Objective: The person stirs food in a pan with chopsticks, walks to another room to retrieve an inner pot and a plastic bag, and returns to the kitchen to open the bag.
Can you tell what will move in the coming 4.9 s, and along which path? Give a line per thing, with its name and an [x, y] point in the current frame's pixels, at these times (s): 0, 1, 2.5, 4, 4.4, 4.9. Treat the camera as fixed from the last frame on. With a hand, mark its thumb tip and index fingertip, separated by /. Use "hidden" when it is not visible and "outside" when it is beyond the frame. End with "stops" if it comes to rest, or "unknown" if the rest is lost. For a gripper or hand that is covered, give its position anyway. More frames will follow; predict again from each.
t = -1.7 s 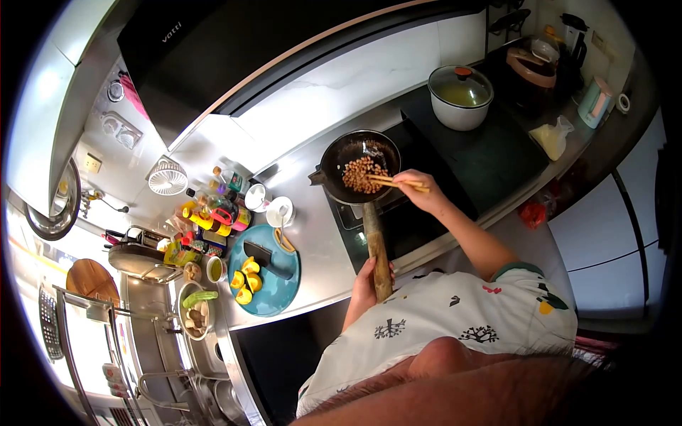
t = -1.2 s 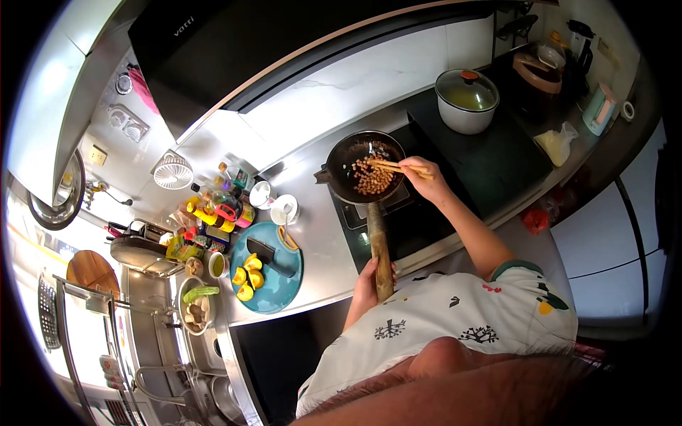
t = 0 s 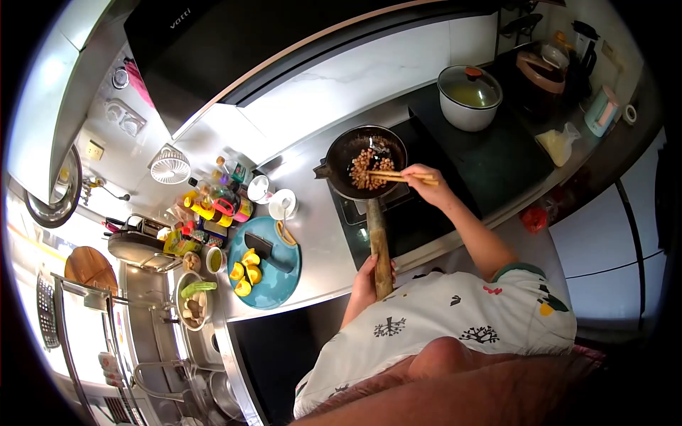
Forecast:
pair of wooden chopsticks: [402, 177] [394, 190] [401, 186] [413, 156] [401, 184] [409, 171]
right hand: [406, 177]/[405, 175] [398, 187]/[397, 186] [403, 187]/[401, 185] [419, 154]/[416, 154] [405, 184]/[402, 183] [413, 171]/[412, 169]

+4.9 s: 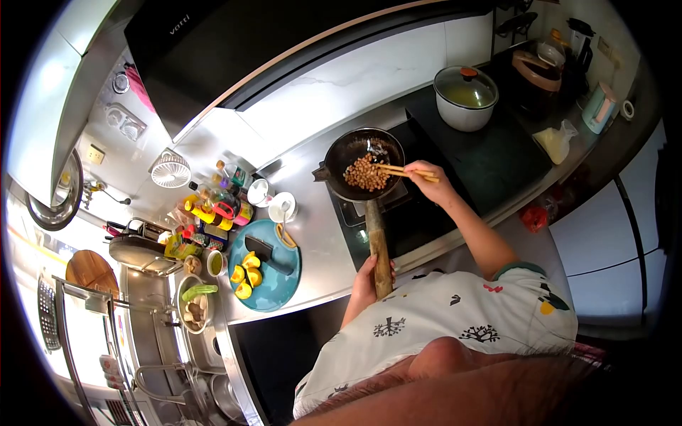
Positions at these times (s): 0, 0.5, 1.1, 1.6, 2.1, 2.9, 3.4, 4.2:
pair of wooden chopsticks: [406, 173] [390, 172] [385, 172] [400, 177] [385, 167] [401, 160] [386, 165] [406, 182]
right hand: [409, 172]/[408, 171] [394, 171]/[392, 171] [384, 171]/[387, 169] [401, 175]/[404, 174] [389, 165]/[392, 166] [400, 158]/[402, 160] [387, 167]/[388, 165] [403, 183]/[405, 181]

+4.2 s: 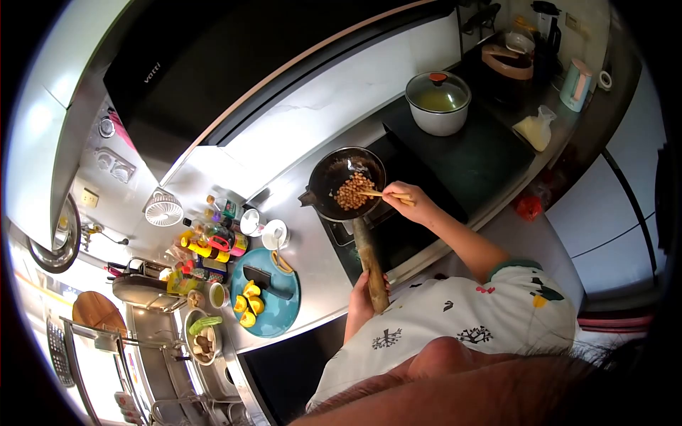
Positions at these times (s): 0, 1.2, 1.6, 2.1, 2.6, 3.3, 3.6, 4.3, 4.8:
pair of wooden chopsticks: [388, 196] [397, 210] [396, 211] [385, 209] [389, 211] [389, 209] [390, 210] [389, 209] [386, 191]
left hand: [364, 270]/[381, 272] [362, 265]/[379, 269] [358, 266]/[378, 269] [361, 265]/[377, 265] [274, 383]/[316, 342] [307, 411]/[372, 347] [235, 423]/[238, 404] [315, 285]/[325, 281] [363, 277]/[380, 276]
right hand: [385, 197]/[387, 195] [402, 223]/[400, 216] [401, 222]/[400, 216] [399, 222]/[397, 215] [401, 219]/[398, 213] [399, 217]/[397, 212] [399, 216]/[397, 212] [398, 213]/[394, 208] [386, 190]/[385, 188]

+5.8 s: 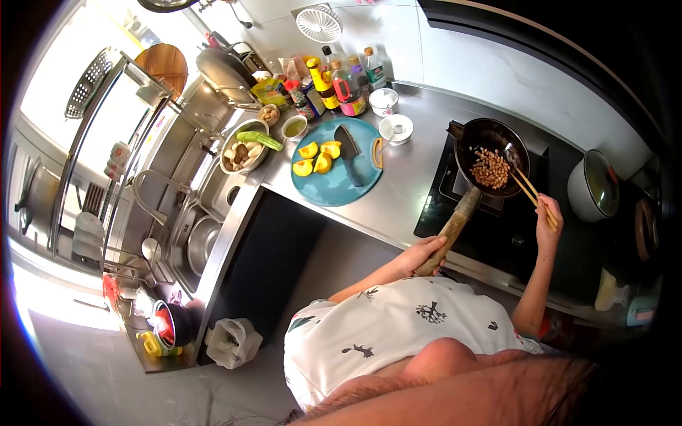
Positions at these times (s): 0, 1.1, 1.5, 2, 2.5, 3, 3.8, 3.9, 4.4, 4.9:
pair of wooden chopsticks: [534, 198] [503, 197] [539, 197] [498, 203] [517, 189] [532, 198] [534, 190] [532, 191] [520, 192] [507, 194]
left hand: [445, 235]/[449, 246] [445, 239]/[448, 249] [444, 238]/[449, 248] [445, 239]/[448, 249] [443, 237]/[448, 247] [468, 242]/[481, 242] [515, 399]/[534, 393] [515, 401]/[536, 394] [520, 394]/[545, 385] [509, 359]/[535, 352]
right hand: [541, 200]/[539, 198] [505, 202]/[504, 199] [541, 201]/[542, 198] [497, 209]/[499, 205] [518, 192]/[519, 189] [535, 200]/[534, 196] [544, 194]/[540, 189] [538, 195]/[535, 190] [523, 193]/[519, 188] [515, 200]/[512, 192]

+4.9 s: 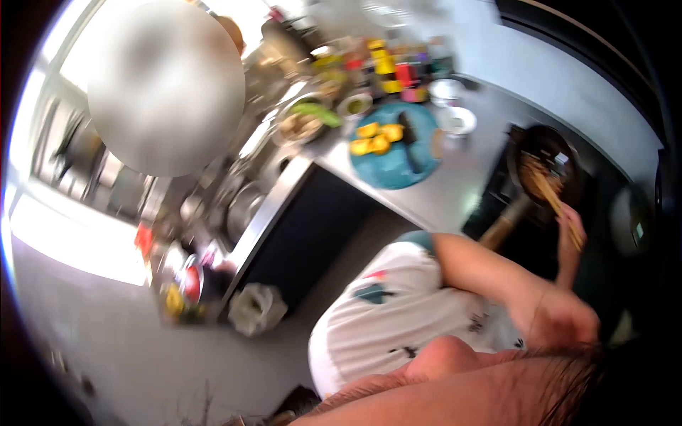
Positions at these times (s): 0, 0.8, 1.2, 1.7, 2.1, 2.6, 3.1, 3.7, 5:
pair of wooden chopsticks: [556, 208] [553, 207] [587, 215] [569, 217] [571, 203] [573, 214] [556, 215] [562, 200] [579, 213]
left hand: [536, 369]/[558, 368] [445, 274]/[443, 283] [442, 236]/[446, 244] [491, 239]/[496, 251] [489, 235]/[495, 248] [497, 241]/[501, 252] [497, 242]/[502, 253] [496, 240]/[500, 252] [493, 237]/[497, 250]
right hand: [563, 215]/[561, 206] [557, 212]/[557, 209] [589, 217]/[589, 216] [572, 218]/[572, 217] [572, 208]/[572, 206] [575, 218]/[576, 215] [557, 220]/[558, 216] [565, 202]/[565, 201] [581, 218]/[581, 214]

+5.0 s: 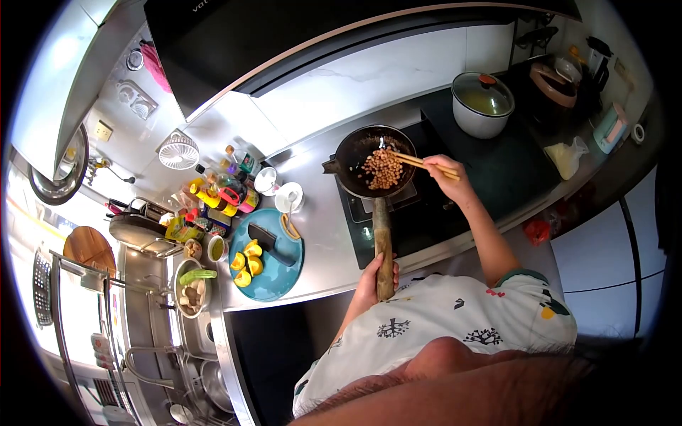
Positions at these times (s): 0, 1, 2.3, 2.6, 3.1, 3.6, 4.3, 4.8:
pair of wooden chopsticks: [424, 165] [420, 169] [411, 184] [430, 160] [404, 187] [416, 184] [416, 159] [418, 174]
right hand: [428, 166]/[427, 164] [423, 172]/[422, 170] [413, 186]/[412, 184] [433, 163]/[433, 162] [407, 187]/[405, 185] [420, 185]/[418, 182] [418, 160]/[416, 158] [421, 172]/[418, 172]

